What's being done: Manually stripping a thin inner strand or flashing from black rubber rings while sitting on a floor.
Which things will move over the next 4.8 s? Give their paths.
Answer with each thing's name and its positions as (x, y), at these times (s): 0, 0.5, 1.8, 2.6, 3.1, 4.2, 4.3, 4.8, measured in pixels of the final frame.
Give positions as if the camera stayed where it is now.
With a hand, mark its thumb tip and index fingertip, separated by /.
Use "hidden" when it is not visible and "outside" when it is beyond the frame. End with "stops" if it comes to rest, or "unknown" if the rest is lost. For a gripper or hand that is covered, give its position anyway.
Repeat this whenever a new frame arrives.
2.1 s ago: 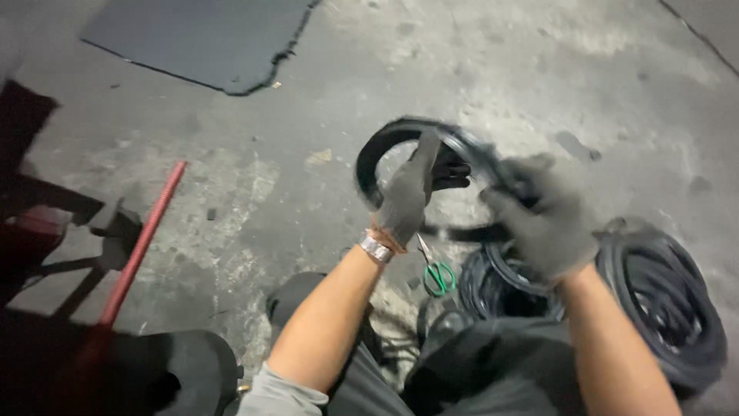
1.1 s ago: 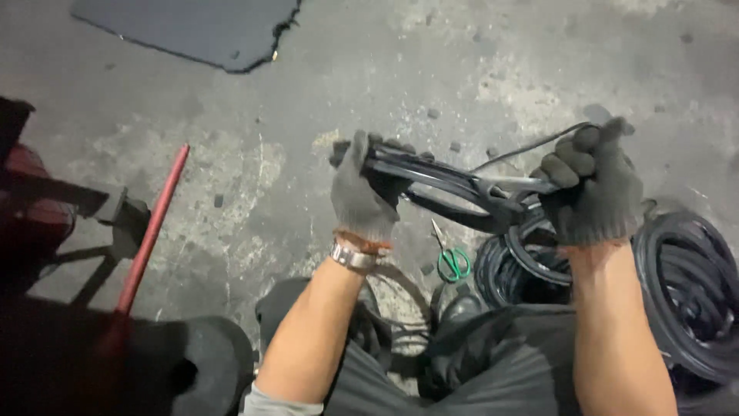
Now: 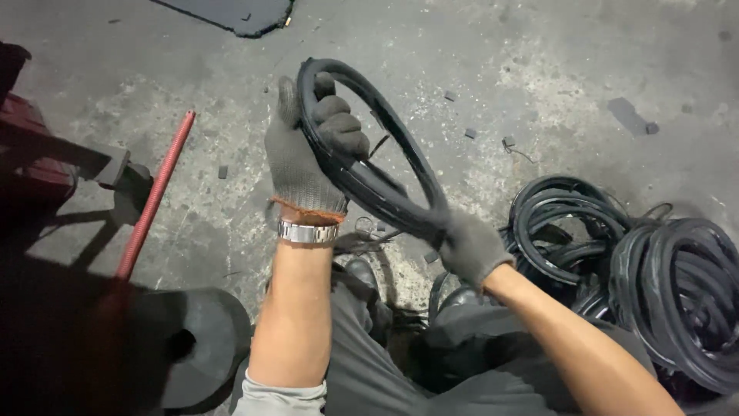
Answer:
black rubber ring: (373, 150) (380, 128) (318, 131) (464, 128) (463, 214) (580, 138) (568, 169) (487, 181)
black rubber flashing strip: (436, 225) (482, 168) hidden hidden hidden hidden hidden hidden
thin black rubber strand: hidden hidden hidden hidden hidden (416, 190) (471, 157) (470, 195)
left hand: (275, 80)/(320, 79) (325, 102)/(378, 80) (247, 85)/(326, 92) (374, 100)/(380, 90) (516, 209)/(500, 187) (385, 148)/(390, 146) (463, 188)/(460, 177) (457, 128)/(471, 149)
right hand: (421, 244)/(425, 218) (455, 192)/(454, 205) (452, 203)/(462, 201) (613, 128)/(547, 157) (554, 141)/(509, 162) outside/(715, 169) outside/(691, 183) (682, 140)/(608, 175)

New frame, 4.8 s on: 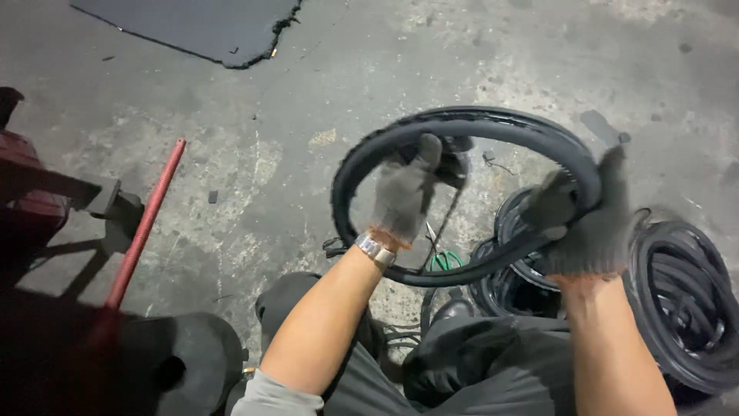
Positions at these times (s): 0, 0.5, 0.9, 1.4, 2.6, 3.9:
black rubber ring: (465, 194) (421, 207) (464, 206) (550, 179) (415, 202) (485, 177)
thin black rubber strand: (450, 208) (407, 179) (372, 156) (328, 127) hidden hidden
left hand: (434, 146)/(449, 165) (476, 213)/(472, 212) (448, 192)/(457, 198) (280, 142)/(283, 147) (483, 200)/(477, 199) (428, 150)/(443, 149)
right hand: (635, 152)/(573, 185) (496, 188)/(481, 203) (597, 130)/(574, 159) outside/(676, 194) (492, 177)/(478, 199) (634, 146)/(584, 195)

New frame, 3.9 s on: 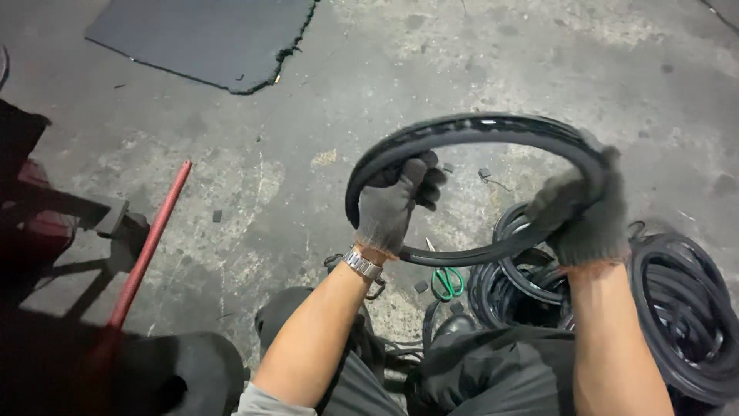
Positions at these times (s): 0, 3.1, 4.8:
black rubber ring: (476, 188) outside hidden
thin black rubber strand: hidden (317, 214) (241, 214)
left hand: (420, 164)/(434, 163) (281, 181)/(264, 185) (397, 171)/(386, 146)
right hand: (616, 156)/(572, 203) outside unknown

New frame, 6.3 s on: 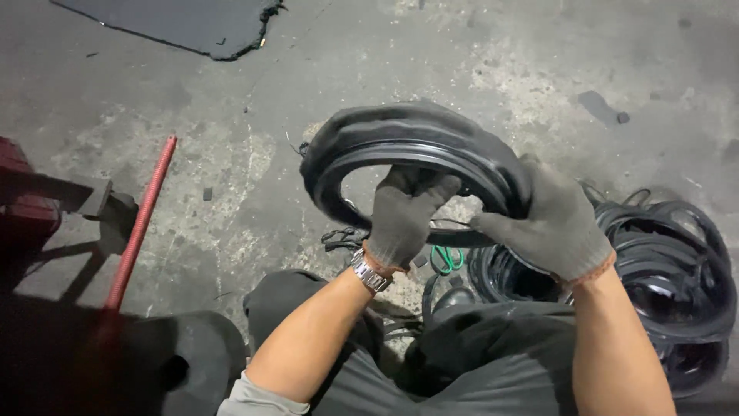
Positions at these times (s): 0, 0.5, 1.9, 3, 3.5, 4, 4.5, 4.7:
black rubber ring: (416, 173) (431, 182) (483, 131) (438, 183) (434, 187) (562, 125) (535, 129) (514, 148)
thin black rubber strand: hidden hidden (477, 161) hidden hidden (311, 116) (380, 151) hidden
left hand: (458, 184)/(456, 172) (504, 217)/(485, 192) (459, 232)/(433, 215) (475, 179)/(475, 186) (466, 172)/(469, 199) (176, 134)/(218, 158) (444, 199)/(438, 201) (451, 176)/(450, 179)
right hand: (488, 214)/(500, 177) (508, 174)/(522, 177) (600, 134)/(563, 147) (495, 183)/(496, 166) (513, 145)/(516, 142) (709, 111)/(679, 133) (659, 122)/(632, 134) (620, 136)/(598, 145)

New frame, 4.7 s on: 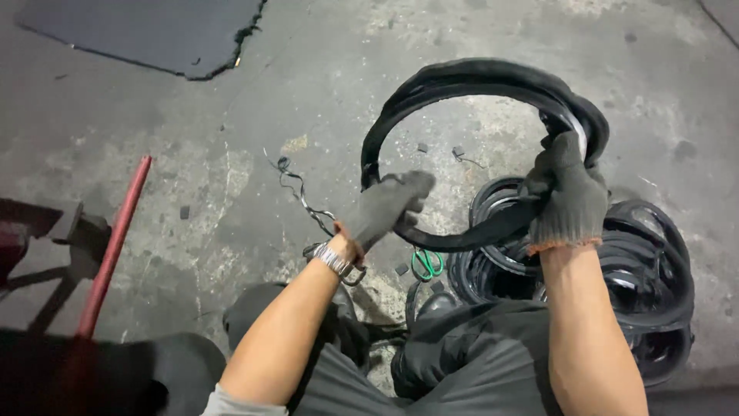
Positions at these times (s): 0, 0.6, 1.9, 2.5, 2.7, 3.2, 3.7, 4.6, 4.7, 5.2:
black rubber ring: (483, 154) (386, 159) (546, 117) (499, 158) (455, 173) (425, 213) (420, 174) (328, 141) (333, 141) (363, 148)
thin black rubber strand: hidden hidden (247, 168) (326, 218) (323, 227) stops
black rubber flashing strip: hidden hidden hidden hidden hidden hidden (533, 174) (369, 122) (390, 123) (410, 171)
left hand: (424, 183)/(424, 187) (311, 127)/(329, 115) (129, 146)/(175, 164) (335, 217)/(304, 208) (368, 188)/(354, 192) (407, 172)/(411, 148) (339, 154)/(322, 135) (255, 136)/(241, 124) (250, 134)/(237, 123) (287, 136)/(271, 119)
right hand: (570, 136)/(553, 145) (463, 182)/(462, 170) (622, 126)/(629, 136) (558, 144)/(562, 131) (495, 161)/(502, 135) (454, 182)/(450, 182) (641, 121)/(605, 130) (445, 148)/(453, 130) (459, 140)/(461, 128) (474, 138)/(465, 145)

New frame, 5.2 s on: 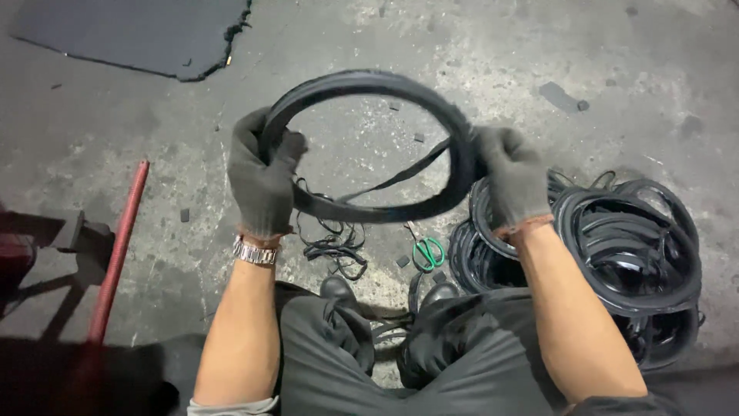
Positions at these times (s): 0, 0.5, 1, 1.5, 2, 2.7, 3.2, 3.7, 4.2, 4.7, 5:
black rubber ring: (367, 146) (431, 195) (433, 205) (444, 209) (330, 169) (322, 160) (371, 200) (372, 196) (309, 140) (320, 155) (342, 162)
black rubber flashing strip: (416, 168) (462, 145) (440, 172) (455, 116) (422, 135) (380, 158) (445, 242) (448, 211) (402, 241) (383, 298) (383, 298)
left hand: (290, 135)/(273, 118) (410, 201)/(388, 150) (449, 221)/(427, 194) (454, 220)/(434, 201) (226, 174)/(247, 182) (232, 165)/(243, 136) (335, 165)/(323, 135) (356, 176)/(347, 160) (253, 141)/(236, 127) (261, 149)/(245, 135) (279, 150)/(271, 134)
right hand: (482, 133)/(472, 140) (500, 156)/(500, 168) (440, 200)/(457, 189) (489, 120)/(484, 143) (587, 143)/(578, 160) (442, 141)/(431, 132) (432, 159)/(429, 178) (550, 92)/(540, 141) (405, 153)/(398, 189) (382, 211)/(388, 198) (434, 159)/(428, 146)

